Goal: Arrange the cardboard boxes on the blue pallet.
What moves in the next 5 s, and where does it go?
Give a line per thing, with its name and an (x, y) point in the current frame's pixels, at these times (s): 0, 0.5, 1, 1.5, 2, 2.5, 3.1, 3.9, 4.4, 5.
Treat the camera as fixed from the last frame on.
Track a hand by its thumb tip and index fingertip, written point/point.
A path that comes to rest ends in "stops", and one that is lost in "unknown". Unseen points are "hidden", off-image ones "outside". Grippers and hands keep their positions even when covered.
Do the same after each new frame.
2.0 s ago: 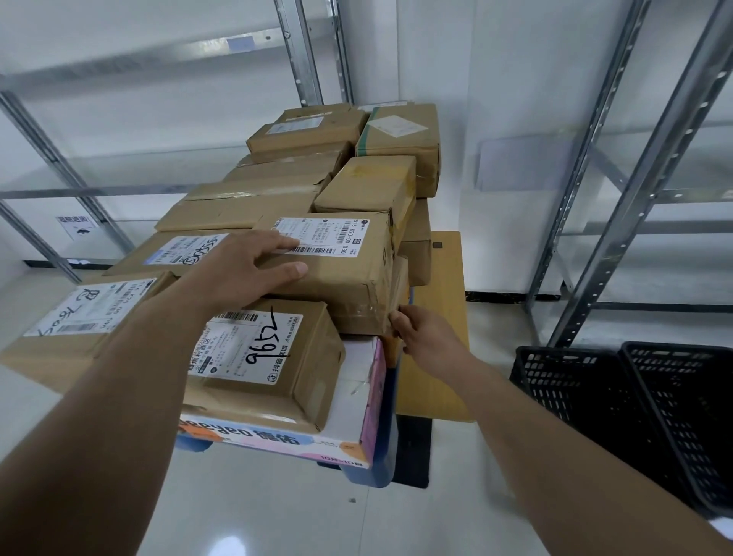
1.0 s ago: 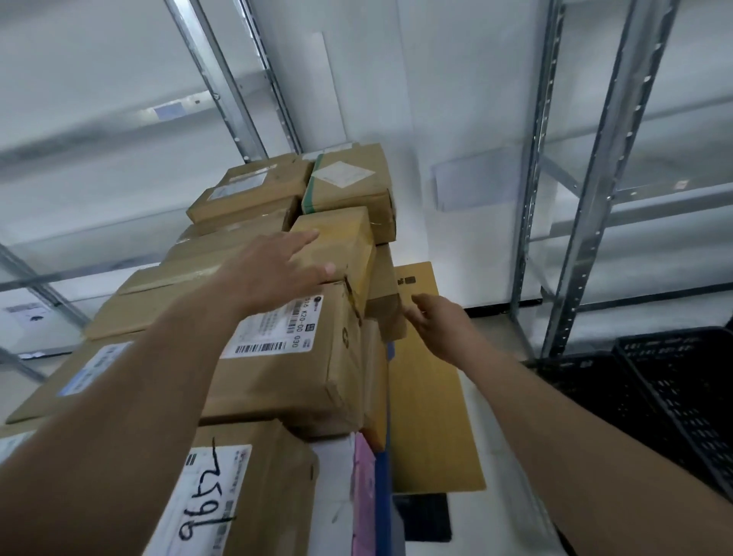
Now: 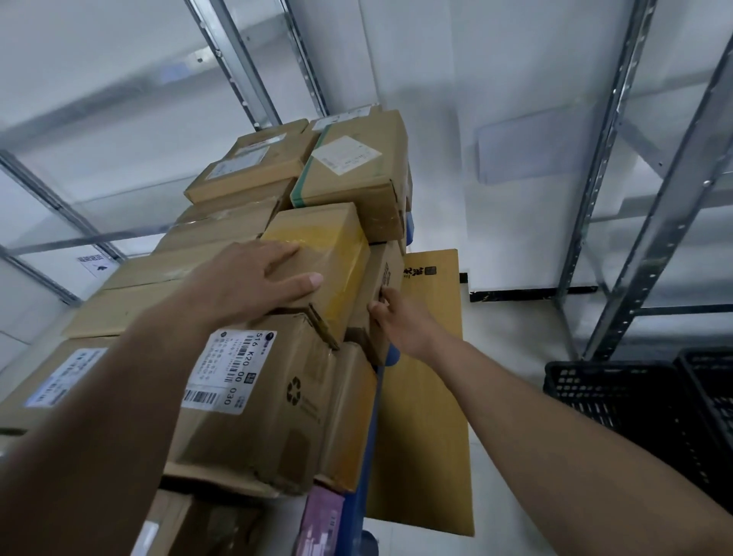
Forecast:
left hand: (324, 276)/(299, 238) (316, 279)/(299, 239) (310, 279)/(296, 239) (333, 201)/(315, 171) (333, 188)/(321, 173) (330, 194)/(309, 175) (324, 190)/(303, 175) (329, 178)/(303, 173) (382, 141)/(353, 120) (380, 148)/(358, 131)
right hand: (371, 298)/(373, 295) (364, 302)/(365, 304) (367, 302)/(376, 302) (415, 187)/(414, 207) (386, 172)/(383, 185) (395, 186)/(389, 186) (387, 234)/(382, 223) (401, 230)/(393, 223) (406, 191)/(407, 183) (398, 196)/(398, 172)

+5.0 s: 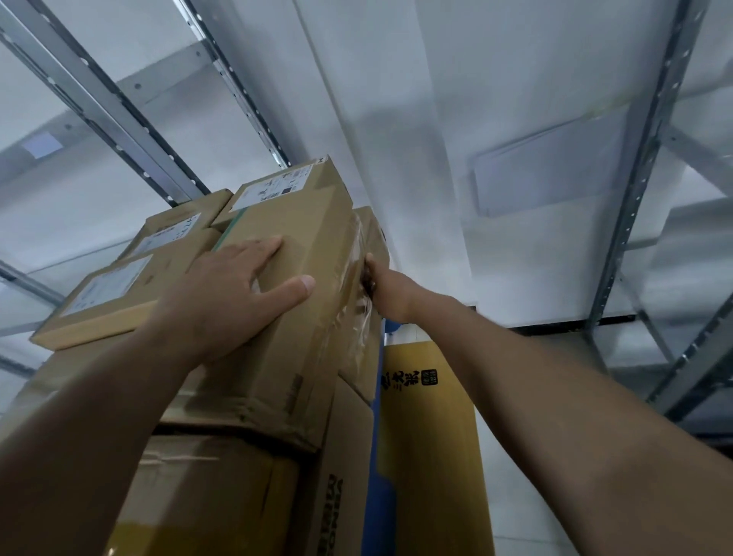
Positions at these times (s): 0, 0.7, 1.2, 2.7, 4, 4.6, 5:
left hand: (309, 279)/(283, 229) (248, 324)/(230, 261) (199, 394)/(187, 333) unknown
right hand: (368, 292)/(366, 252) (365, 282)/(367, 277) (272, 301)/(293, 285) outside unknown

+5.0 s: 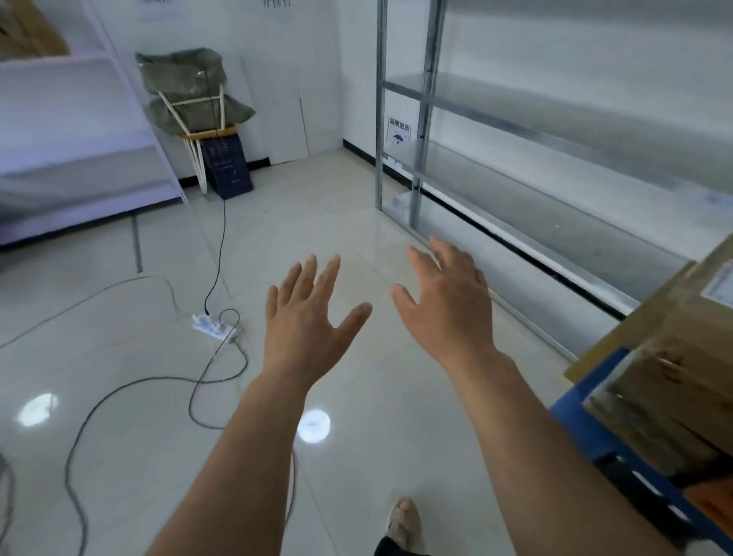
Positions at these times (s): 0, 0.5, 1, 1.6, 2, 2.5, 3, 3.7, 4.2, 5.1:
left hand: (366, 304)/(331, 252) (391, 208)/(374, 179) (409, 149)/(406, 126) (538, 146)/(551, 123) (632, 142)/(653, 118) outside outside outside outside outside
right hand: (397, 283)/(412, 245) (417, 203)/(430, 183) (429, 163)/(447, 150) (548, 151)/(578, 140) (632, 149)/(668, 140) outside outside outside outside outside

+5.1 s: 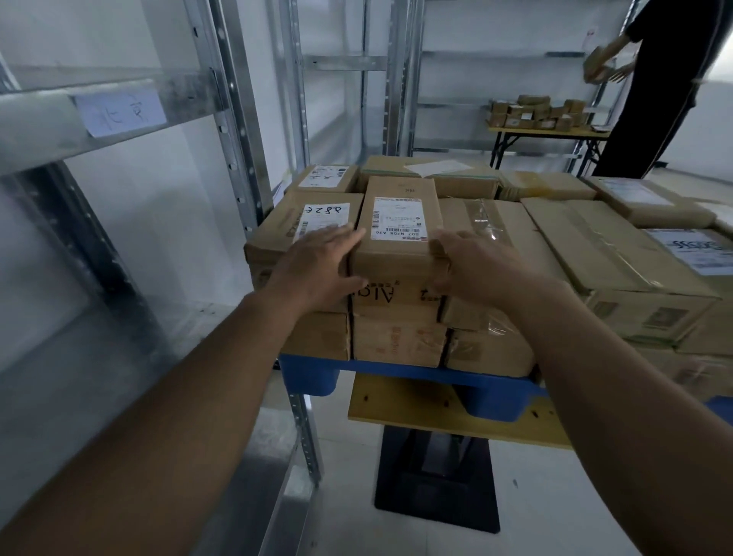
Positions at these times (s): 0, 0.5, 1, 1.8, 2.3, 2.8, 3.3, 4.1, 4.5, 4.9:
left hand: (367, 276)/(362, 218) (394, 269)/(382, 204) (464, 292)/(468, 250) (570, 297)/(586, 249) (575, 299)/(584, 251) (594, 383)/(562, 343) (561, 357)/(542, 357) (566, 355)/(545, 361) (638, 379)/(610, 370) (721, 391)/(684, 375)
right hand: (427, 288)/(429, 240) (456, 279)/(461, 220) (514, 296)/(504, 250) (615, 305)/(605, 251) (629, 299)/(613, 252) (692, 347)/(698, 309) (657, 354)/(668, 361) (661, 360)/(677, 380) outside outside

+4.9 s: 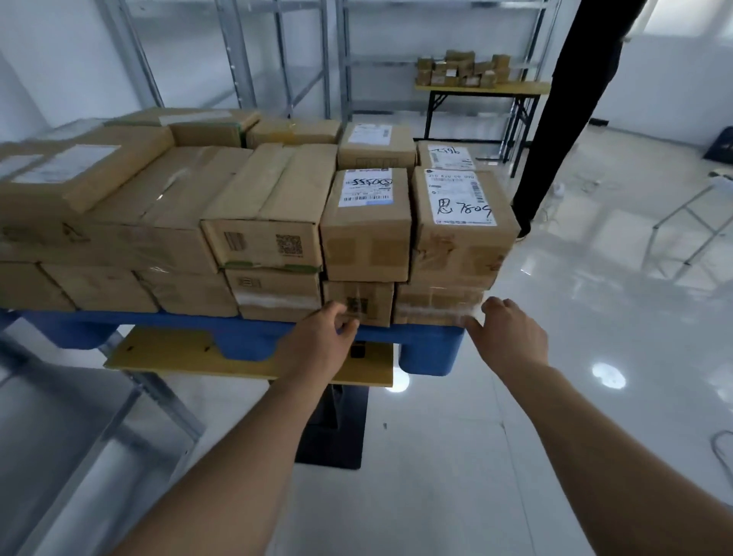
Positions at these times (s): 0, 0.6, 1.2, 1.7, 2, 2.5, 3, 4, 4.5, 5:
left hand: (355, 314)/(344, 304) (391, 309)/(377, 288) (378, 319)/(371, 290) (379, 308)/(370, 283) (407, 245)/(384, 204) (407, 241)/(382, 210) (446, 214)/(416, 198) (444, 132)/(421, 122) (440, 149)/(417, 134) (413, 158)/(415, 144)
right hand: (473, 310)/(488, 309) (467, 304)/(468, 279) (471, 304)/(460, 282) (481, 304)/(471, 276) (503, 214)/(477, 225) (496, 215)/(471, 222) (497, 222)/(466, 235) (502, 189)/(488, 207) (480, 161)/(468, 173) (472, 162)/(453, 174)

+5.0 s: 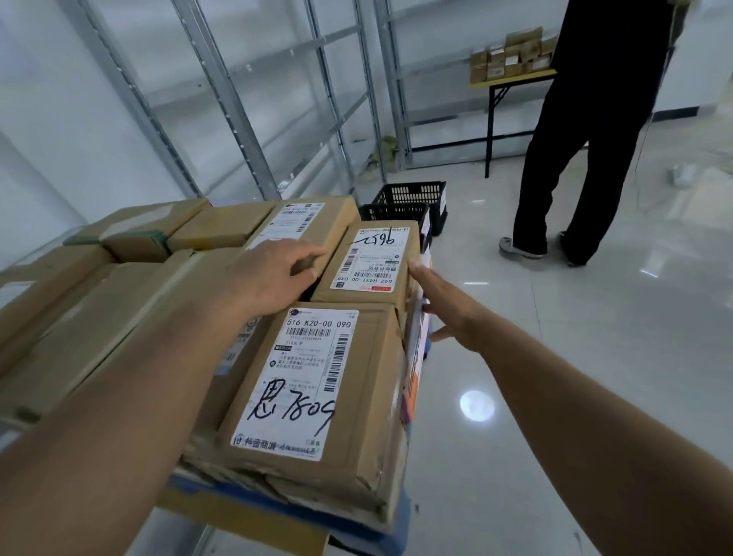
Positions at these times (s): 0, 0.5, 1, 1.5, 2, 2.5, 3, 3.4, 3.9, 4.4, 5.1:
left hand: (316, 267)/(327, 242) (271, 270)/(268, 235) (79, 306)/(79, 265) outside outside outside outside outside outside (35, 243)/(46, 229) (55, 251)/(68, 242)
right hand: (409, 257)/(405, 261) (367, 213)/(385, 204) (172, 274)/(201, 237) outside/(34, 289) outside outside outside/(15, 281) outside/(20, 280) (3, 263)/(41, 236) (97, 214)/(122, 194) (115, 223)/(137, 211)

